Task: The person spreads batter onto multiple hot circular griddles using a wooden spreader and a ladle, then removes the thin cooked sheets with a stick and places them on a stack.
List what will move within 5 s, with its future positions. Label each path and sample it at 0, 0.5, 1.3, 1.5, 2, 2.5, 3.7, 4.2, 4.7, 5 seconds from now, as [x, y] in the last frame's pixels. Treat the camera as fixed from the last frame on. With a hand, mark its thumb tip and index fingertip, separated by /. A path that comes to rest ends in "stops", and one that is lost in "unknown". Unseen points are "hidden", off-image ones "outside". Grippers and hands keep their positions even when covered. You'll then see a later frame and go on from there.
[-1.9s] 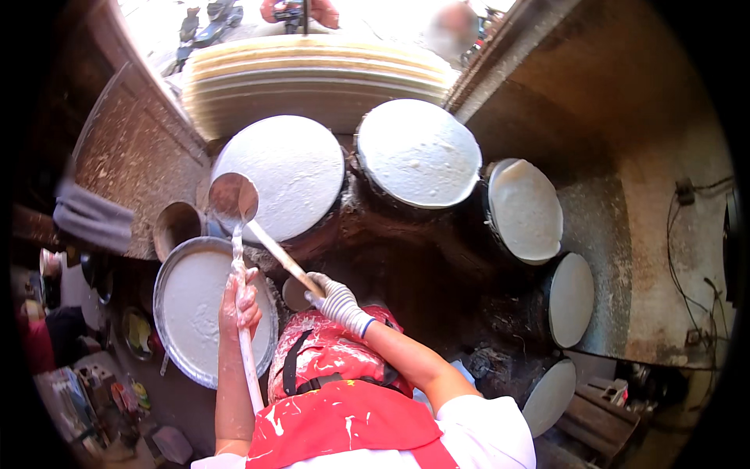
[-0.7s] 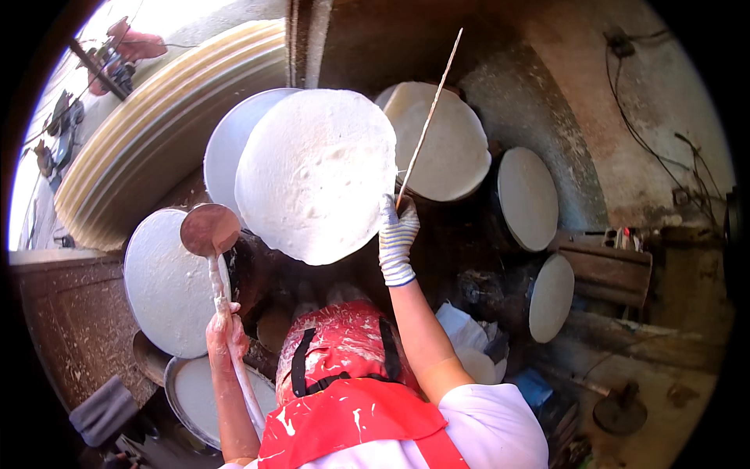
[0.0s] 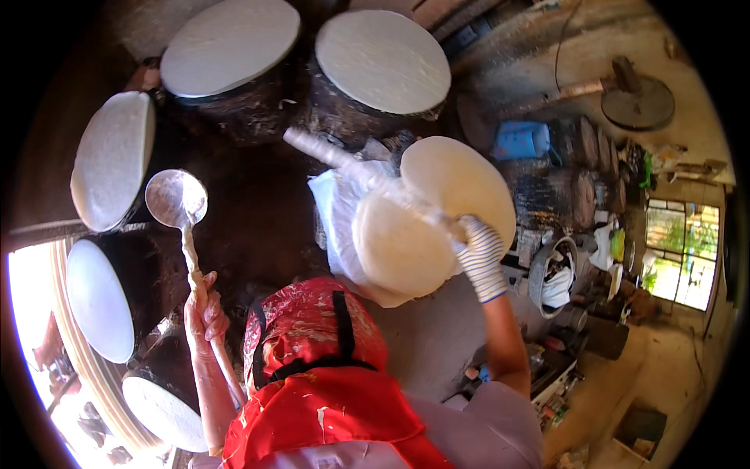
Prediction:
long-handled metal ladle: [191, 258] [227, 242] [274, 424] [278, 408] [273, 461] [282, 406] [280, 463] [254, 437] [95, 300] [101, 285]
flat wooden spreader stick: [373, 178] [363, 229] [246, 405] [260, 417] [249, 443] [244, 418] [243, 458] [196, 411] [114, 277] [121, 270]
thin round white cooked sheet: [459, 191] [350, 244] stops
left hand: [192, 291]/[213, 275] [222, 273]/[242, 261] [275, 423]/[280, 417] [278, 406]/[283, 400] [283, 465]/[270, 453] [281, 408]/[285, 398] [283, 467]/[282, 453] [259, 439]/[256, 424] [100, 301]/[104, 296] [108, 288]/[108, 287]
right hand: [452, 235]/[460, 217] [376, 250]/[382, 242] [259, 385]/[249, 382] [260, 401]/[257, 395] [250, 408]/[242, 414] [248, 395]/[242, 395] [260, 426]/[248, 434] [222, 379]/[207, 382] [151, 276]/[138, 265] [155, 286]/[142, 272]

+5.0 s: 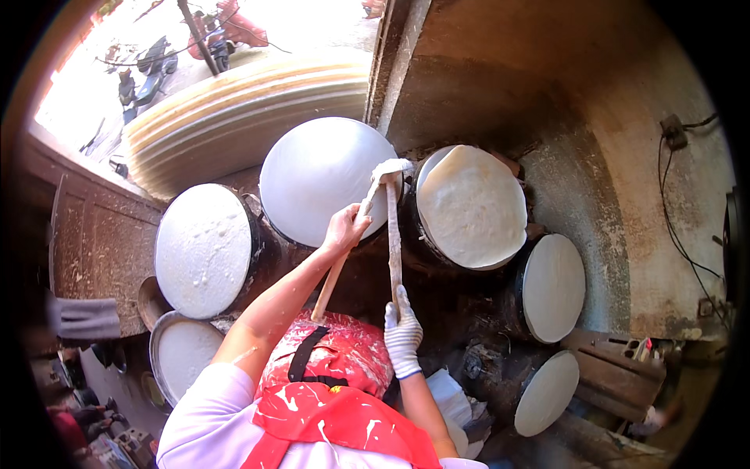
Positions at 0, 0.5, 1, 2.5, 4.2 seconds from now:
long-handled metal ladle: [367, 202] [358, 180] [338, 163] [277, 179] [237, 226]
flat wooden spreader stick: [395, 246] [387, 240] [363, 164] [342, 177] [319, 191]
left hand: [368, 216]/[364, 211] [356, 192]/[354, 178] [342, 177]/[337, 162] [285, 188]/[286, 188] [233, 231]/[249, 231]
right hand: [390, 303]/[402, 285] [360, 294]/[374, 284] [348, 193]/[348, 186] [350, 223]/[352, 214] [368, 203]/[361, 197]

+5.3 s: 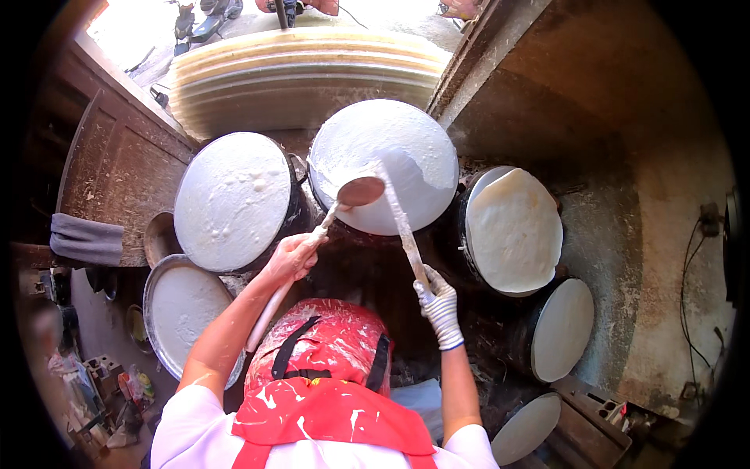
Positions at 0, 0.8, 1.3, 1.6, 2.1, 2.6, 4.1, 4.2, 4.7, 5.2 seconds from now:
long-handled metal ladle: [323, 225] [260, 239] [277, 239] [308, 246] [329, 260] [332, 252] [310, 254] [304, 253] [308, 246] [314, 241]
flat wooden spreader stick: [404, 229] [380, 257] [388, 261] [436, 247] [401, 259] [436, 247] [441, 197] [401, 187] [386, 200] [415, 217]
left hand: [317, 238]/[327, 245] [246, 255]/[272, 257] [263, 257]/[288, 258] [295, 269]/[318, 267] [321, 284]/[341, 278] [322, 276]/[342, 272] [291, 271]/[322, 274] [287, 271]/[316, 273] [293, 266]/[321, 267] [301, 259]/[327, 260]
right hand: [415, 284]/[421, 269] [375, 292]/[364, 293] [394, 293]/[381, 304] [445, 278]/[431, 292] [430, 294]/[422, 307] [452, 285]/[439, 299] [430, 239]/[436, 226] [402, 234]/[408, 220] [385, 251]/[392, 237] [419, 261]/[427, 244]

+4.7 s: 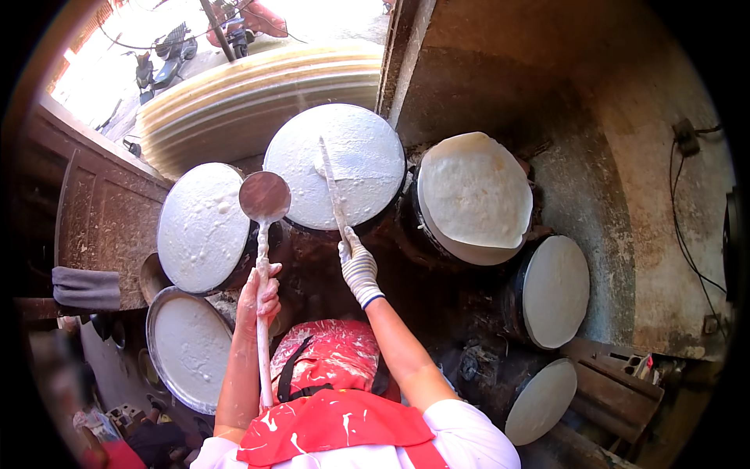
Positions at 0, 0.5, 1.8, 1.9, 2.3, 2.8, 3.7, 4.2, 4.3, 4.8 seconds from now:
long-handled metal ladle: [262, 250] [267, 245] [270, 183] [257, 181] [209, 223] [205, 252] [296, 234] [377, 284] [387, 295] [427, 336]
flat wooden spreader stick: [334, 196] [364, 205] [352, 265] [361, 230] [297, 233] [308, 243] [523, 252] [538, 442] [537, 455] [403, 374]
thin round cooked sheet with browned patches: [475, 191] [475, 191] [475, 191] [475, 191] [475, 191] [475, 191] [461, 211] [473, 399] [469, 433] [409, 426]
left hand: [251, 269]/[278, 267] [258, 262]/[283, 259] [264, 183]/[288, 181] [251, 182]/[274, 178] [203, 232]/[222, 224] [202, 268]/[222, 254] [277, 248]/[307, 255] [360, 292]/[367, 304] [373, 301]/[376, 311] [411, 336]/[414, 347]
right hand: [344, 244]/[349, 230] [378, 246]/[382, 228] [366, 304]/[366, 286] [366, 283]/[371, 266] [327, 282]/[327, 263] [348, 251]/[335, 238] [489, 265]/[489, 271] [486, 440]/[485, 441] [480, 461]/[480, 464] [378, 407]/[390, 409]

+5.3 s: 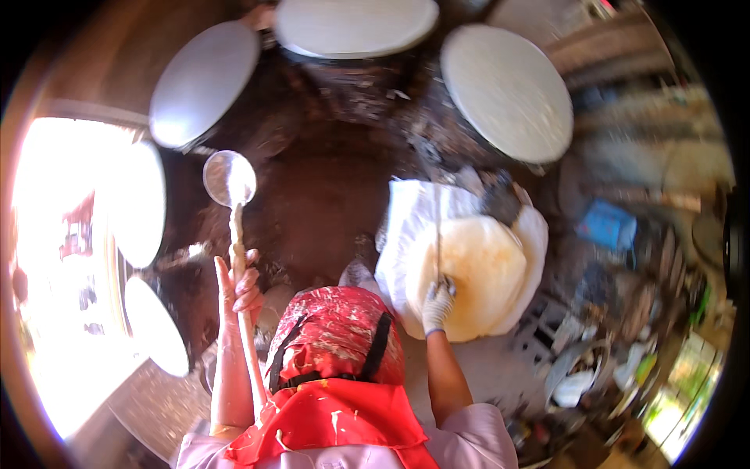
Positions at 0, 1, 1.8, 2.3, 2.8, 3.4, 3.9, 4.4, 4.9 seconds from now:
long-handled metal ladle: [237, 238] [295, 365] [293, 336] [236, 413] [290, 388] [248, 216] [284, 37] [275, 32] [255, 32]
flat wooden spreader stick: [438, 234] [303, 262] [282, 322] [231, 380] [258, 368] [302, 132] [346, 50] [329, 73] [293, 45]
left hand: [214, 260]/[252, 255] [302, 370]/[306, 361] [290, 339]/[295, 327] [244, 421]/[241, 400] [291, 394]/[294, 378] [252, 226]/[269, 217] [295, 40]/[292, 49] [273, 46]/[269, 35] [256, 43]/[251, 35]
right hand: [434, 284]/[442, 277] [318, 255]/[314, 251] [305, 308]/[298, 306] [279, 349]/[250, 349] [303, 342]/[284, 337] [391, 216]/[385, 179] [386, 117]/[385, 89] [331, 145]/[342, 125] [278, 88]/[292, 76]

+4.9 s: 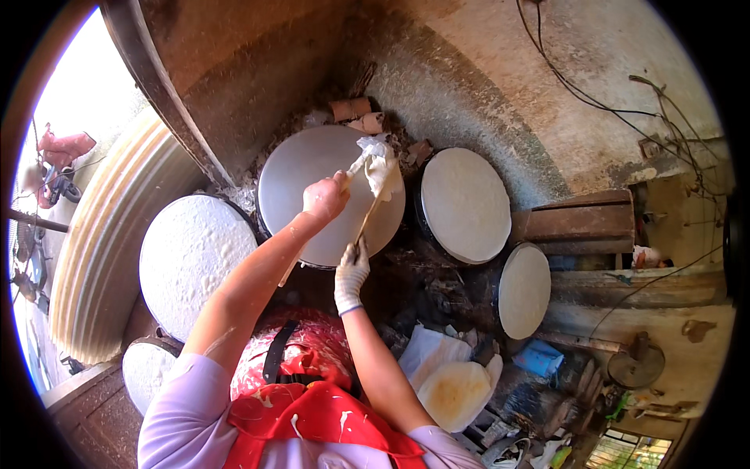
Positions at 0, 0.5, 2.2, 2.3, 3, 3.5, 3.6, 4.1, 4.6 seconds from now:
long-handled metal ladle: [348, 177] [316, 169] [272, 221] [272, 223] [268, 254] [270, 274] [271, 272] [267, 288] [291, 300]
flat wooden spreader stick: [371, 209] [370, 199] [336, 186] [331, 188] [348, 167] [331, 162] [327, 184] [335, 207] [382, 213]
left hand: [346, 192]/[342, 176] [318, 185]/[312, 173] [282, 225]/[287, 235] [281, 228]/[286, 237] [275, 262]/[280, 263] [278, 282]/[284, 280] [276, 285]/[282, 282] [273, 298]/[279, 295] [297, 307]/[302, 314]
right hand: [351, 245]/[360, 236] [354, 239]/[361, 231] [367, 225]/[362, 216] [364, 228]/[359, 220] [382, 198]/[377, 194] [376, 183]/[371, 179] [372, 193]/[366, 188] [381, 207]/[373, 201] [417, 234]/[412, 226]

